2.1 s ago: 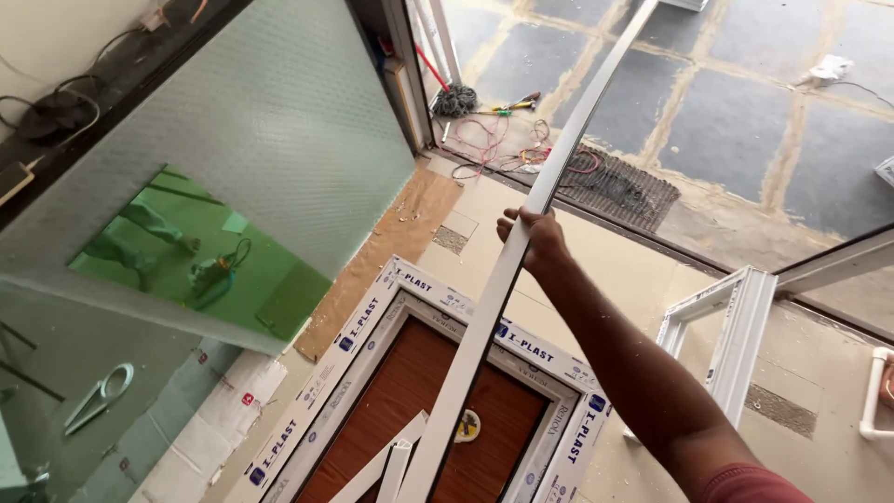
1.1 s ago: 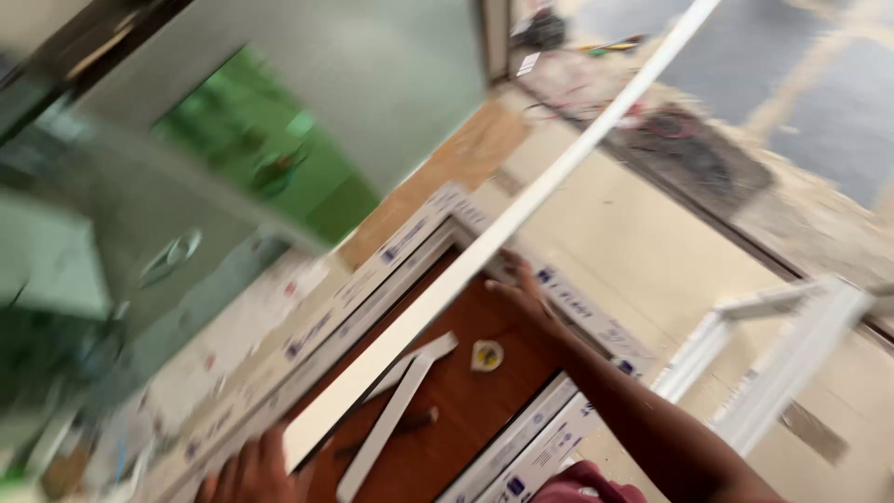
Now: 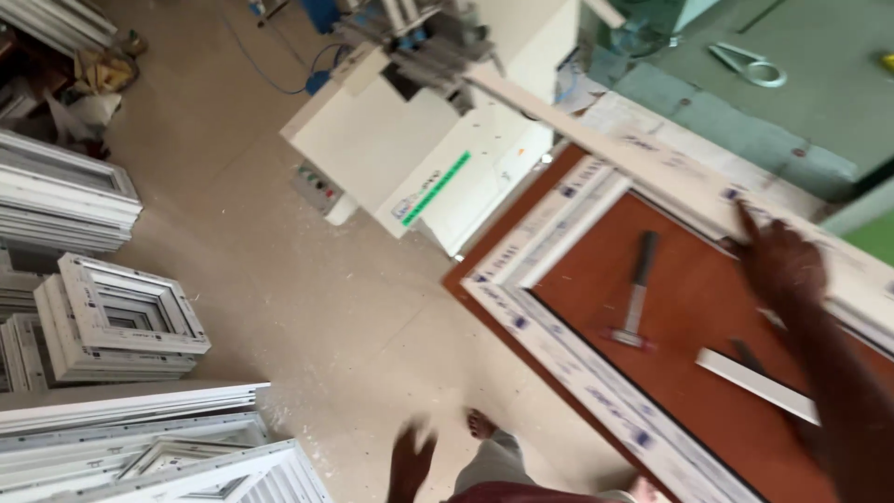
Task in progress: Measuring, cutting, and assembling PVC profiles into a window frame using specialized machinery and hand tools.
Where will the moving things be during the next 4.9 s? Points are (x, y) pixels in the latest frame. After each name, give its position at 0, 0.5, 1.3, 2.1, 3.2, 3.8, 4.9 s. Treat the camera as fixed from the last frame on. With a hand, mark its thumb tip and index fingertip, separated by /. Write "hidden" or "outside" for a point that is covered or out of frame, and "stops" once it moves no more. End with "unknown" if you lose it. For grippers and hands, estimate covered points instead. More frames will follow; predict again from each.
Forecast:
long white PVC beading strip: (726, 210) (541, 21) outside outside outside hidden hidden
right hand: (731, 243)/(748, 198) (662, 103)/(682, 72) (607, 52)/(630, 29) (580, 52)/(600, 24) (601, 71)/(609, 67) (373, 159)/(378, 160) (275, 100)/(302, 85)

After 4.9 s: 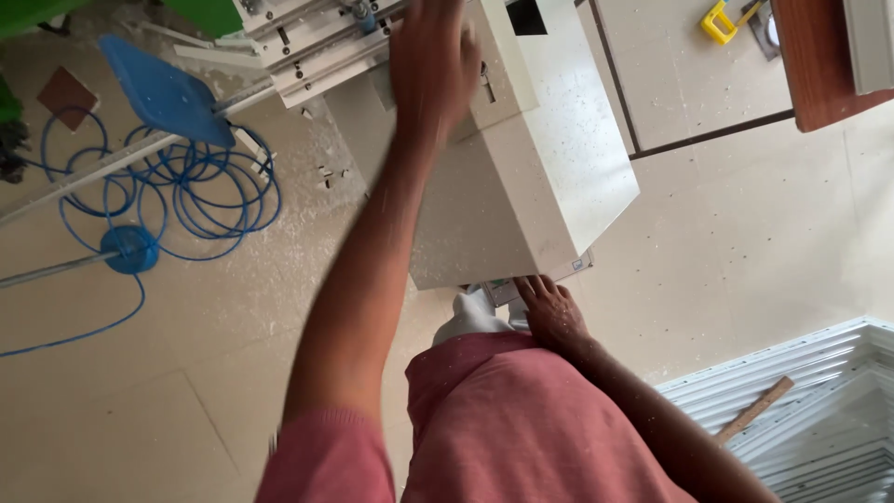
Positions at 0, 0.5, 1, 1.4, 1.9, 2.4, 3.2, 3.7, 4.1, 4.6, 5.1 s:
left hand: (463, 38)/(455, 5) (373, 387)/(366, 374) (388, 336)/(385, 321) (381, 361)/(377, 349) (380, 356)/(375, 343) (402, 399)/(397, 384) (375, 422)/(372, 407) (365, 414)/(360, 398) stops
right hand: (528, 313)/(519, 270) (520, 325)/(510, 287) (507, 328)/(492, 288) (521, 315)/(509, 281) (522, 313)/(512, 278) (523, 316)/(517, 282) stops

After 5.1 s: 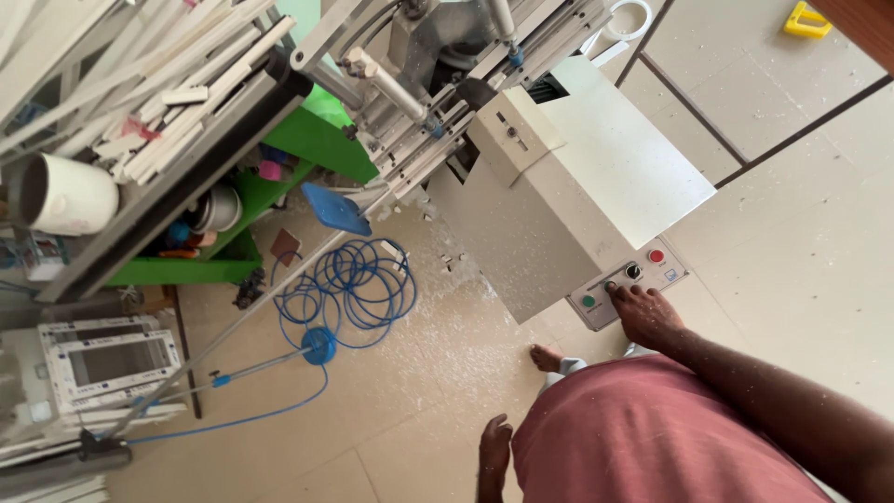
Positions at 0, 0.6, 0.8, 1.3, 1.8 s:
right hand: (628, 309)/(612, 282) (625, 306)/(612, 281) (625, 305)/(612, 279) (636, 296)/(634, 267) (635, 278)/(652, 271)

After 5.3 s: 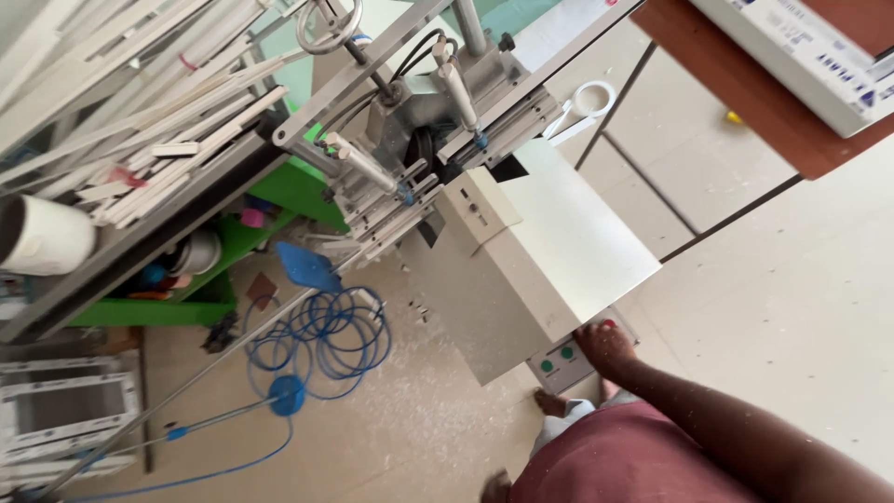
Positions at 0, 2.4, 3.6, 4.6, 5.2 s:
long white PVC beading strip: (545, 73) (525, 100) (512, 81) (495, 104) (496, 106)
right hand: (594, 348)/(585, 328) (593, 37)/(597, 16) (543, 50)/(510, 33) (585, 27)/(597, 2) (581, 28)/(591, 5)

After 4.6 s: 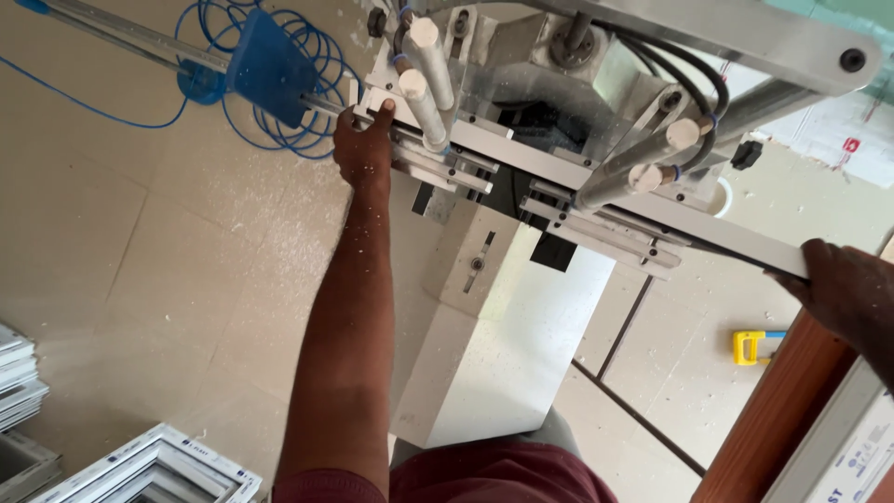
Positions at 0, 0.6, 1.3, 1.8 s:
left hand: (395, 100)/(360, 105) (384, 106)/(358, 111) (362, 97)/(364, 116) (382, 103)/(367, 103)
right hand: (766, 273)/(812, 276) (764, 270)/(806, 270) (745, 265)/(785, 265) (741, 262)/(785, 259)

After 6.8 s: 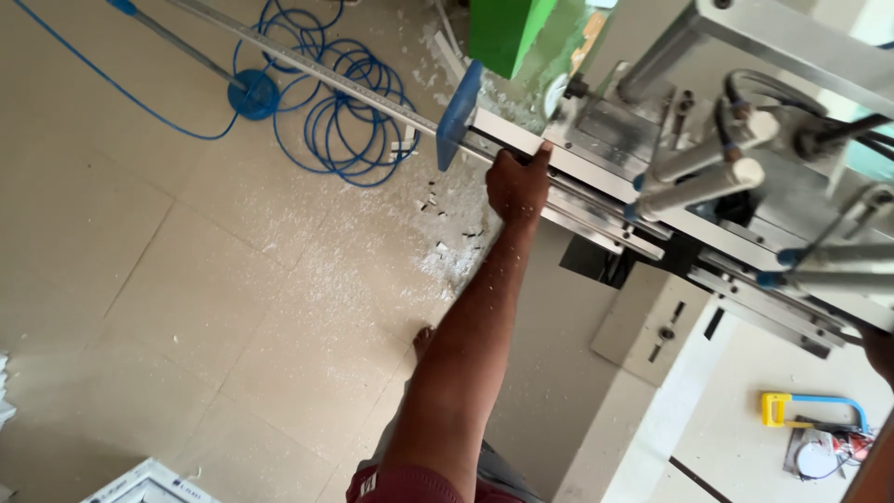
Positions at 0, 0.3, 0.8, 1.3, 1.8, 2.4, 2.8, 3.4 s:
long white PVC beading strip: (684, 221) (698, 229) (747, 244) (737, 240) (698, 214) (711, 217) stops
left hand: (553, 146)/(525, 166) (563, 148)/(538, 166) (568, 150)/(548, 168) (560, 151)/(544, 169) (570, 151)/(549, 169) (401, 306)/(393, 299) (353, 346)/(352, 337) (400, 328)/(400, 317)
right hand: (849, 315)/(855, 311) (788, 449)/(805, 447) (567, 457)/(575, 462) (567, 455)/(563, 465) (523, 479)/(559, 469) (522, 477)/(554, 455) (521, 467)/(551, 449) (523, 467)/(552, 448)

